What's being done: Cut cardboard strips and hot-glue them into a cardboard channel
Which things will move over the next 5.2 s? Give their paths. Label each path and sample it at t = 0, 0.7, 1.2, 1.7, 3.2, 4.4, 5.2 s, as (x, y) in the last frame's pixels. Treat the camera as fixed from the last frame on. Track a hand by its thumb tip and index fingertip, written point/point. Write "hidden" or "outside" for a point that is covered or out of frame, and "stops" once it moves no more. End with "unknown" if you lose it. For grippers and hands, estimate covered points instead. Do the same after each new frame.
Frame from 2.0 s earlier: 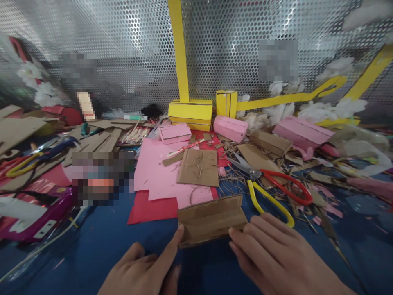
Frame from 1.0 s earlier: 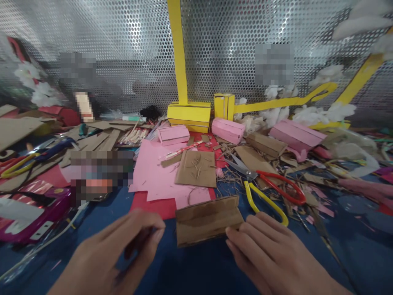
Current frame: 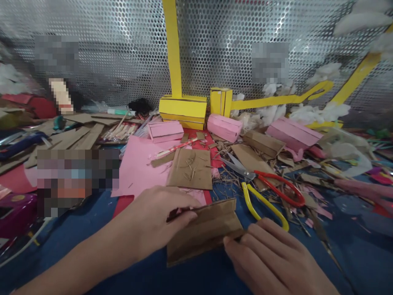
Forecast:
folded brown cardboard channel: (204, 231) (204, 232) (204, 232) (203, 234) (239, 240) (242, 288) (240, 288)
left hand: (193, 212)/(206, 215) (194, 212)/(205, 217) (192, 214)/(199, 219) (196, 218)/(199, 221) (204, 264)/(222, 207) unknown
right hand: (239, 245)/(227, 249) (240, 244)/(226, 247) (240, 245)/(227, 250) (239, 235)/(225, 230) (252, 254)/(234, 221) (257, 273)/(244, 265) (249, 275)/(228, 255)

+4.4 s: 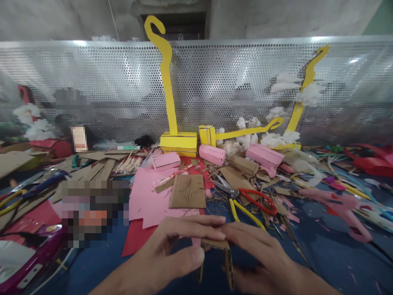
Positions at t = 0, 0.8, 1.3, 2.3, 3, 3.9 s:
folded brown cardboard channel: (216, 252) (216, 255) (217, 251) hidden (224, 225) (226, 218)
left hand: (208, 255)/(223, 238) (210, 261)/(227, 241) (208, 258)/(224, 235) (209, 233)/(210, 236) (210, 237)/(207, 247) (207, 236)/(205, 249)

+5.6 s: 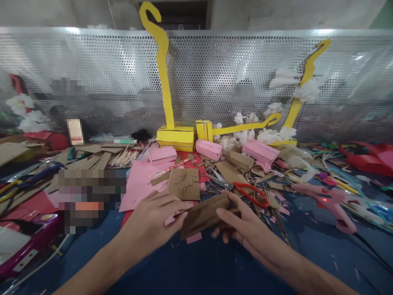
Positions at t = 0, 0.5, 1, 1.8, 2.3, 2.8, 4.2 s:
folded brown cardboard channel: (208, 216) (195, 211) (195, 212) (195, 213) (202, 218) hidden (264, 212)
left hand: (183, 211)/(190, 211) (179, 203)/(184, 204) (180, 205)/(184, 210) (180, 207)/(180, 216) (179, 196)/(176, 208) (170, 189)/(173, 190) (218, 284)/(232, 231)
right hand: (218, 207)/(222, 192) (217, 221)/(206, 214) (212, 216)/(204, 219) (212, 215)/(204, 219) (229, 218)/(220, 219) unknown

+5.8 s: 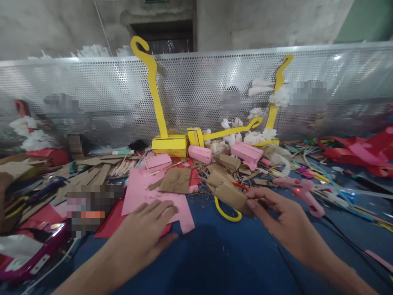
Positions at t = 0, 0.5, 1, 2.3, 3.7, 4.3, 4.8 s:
folded brown cardboard channel: (231, 195) (227, 198) (214, 219) (204, 232) (203, 232) (201, 234) (204, 235)
pink paper sheet: (151, 195) (144, 196) (140, 195) (145, 196) stops
red paper sheet: (112, 222) (120, 225) stops
left hand: (173, 234)/(175, 218) (192, 231)/(187, 232) (168, 227)/(162, 235) (189, 225)/(196, 223) (183, 227)/(195, 226) (186, 224)/(194, 224) (83, 241)/(82, 239)
right hand: (248, 201)/(246, 202) (249, 203)/(246, 206) (238, 221)/(233, 223) (209, 223)/(200, 200) (210, 229)/(197, 202) (210, 226)/(198, 202) (208, 223)/(199, 202)

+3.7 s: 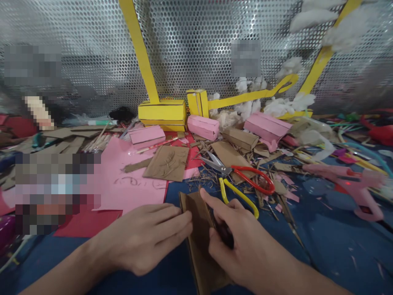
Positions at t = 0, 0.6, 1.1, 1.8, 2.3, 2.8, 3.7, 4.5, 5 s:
folded brown cardboard channel: (204, 239) (201, 243) (205, 238) (205, 240) (205, 238) (205, 238) (196, 224) (191, 224) (194, 221)
left hand: (175, 235)/(192, 229) (178, 232)/(191, 227) (30, 245)/(33, 239) (18, 253)/(28, 244) unknown
right hand: (214, 232)/(197, 193) (214, 228)/(198, 193) (212, 223)/(200, 192) (211, 223)/(199, 191) (211, 222)/(199, 190) (210, 222)/(200, 191) (212, 214)/(206, 182) (205, 247)/(196, 210) (207, 252)/(199, 216)

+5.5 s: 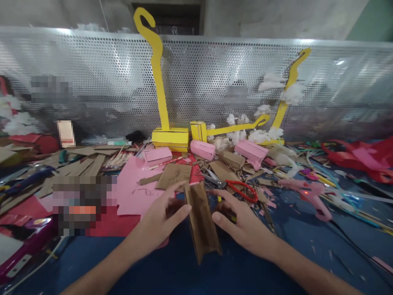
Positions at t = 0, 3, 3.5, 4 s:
folded brown cardboard channel: (203, 221) (187, 228) (183, 232) (183, 232)
pink hot glue gun: (308, 193) hidden (178, 224) (183, 221)

